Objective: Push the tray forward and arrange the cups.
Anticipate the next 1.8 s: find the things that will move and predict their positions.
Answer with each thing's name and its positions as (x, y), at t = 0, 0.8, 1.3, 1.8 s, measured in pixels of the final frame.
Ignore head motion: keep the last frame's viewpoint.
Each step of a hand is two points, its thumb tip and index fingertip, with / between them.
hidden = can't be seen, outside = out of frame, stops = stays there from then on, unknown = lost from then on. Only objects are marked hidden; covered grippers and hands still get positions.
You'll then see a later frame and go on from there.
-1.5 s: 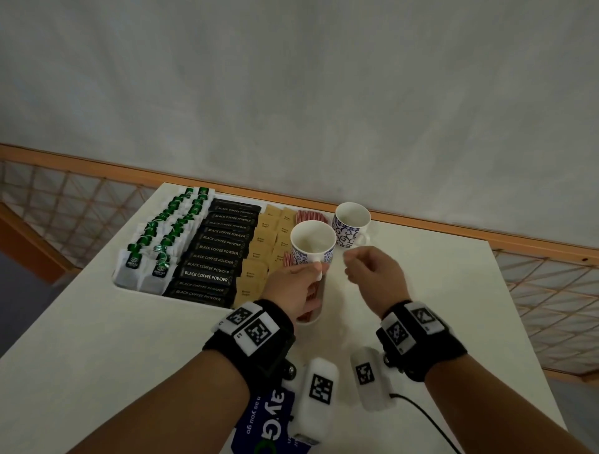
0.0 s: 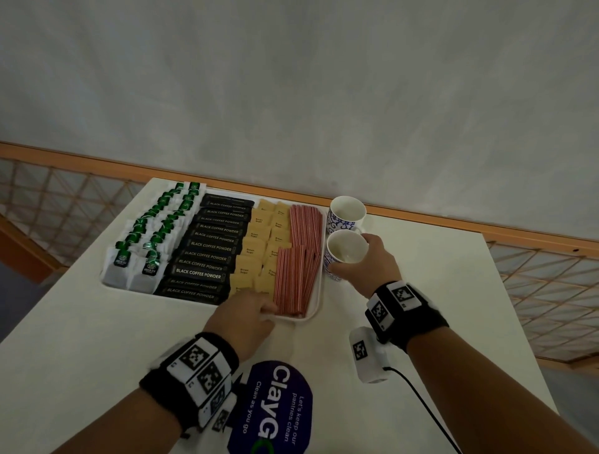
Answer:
left hand: (274, 314)/(280, 306) (265, 305)/(272, 305) (297, 359)/(305, 359) outside
right hand: (330, 265)/(357, 239) (331, 270)/(359, 240) (415, 308)/(416, 289) outside

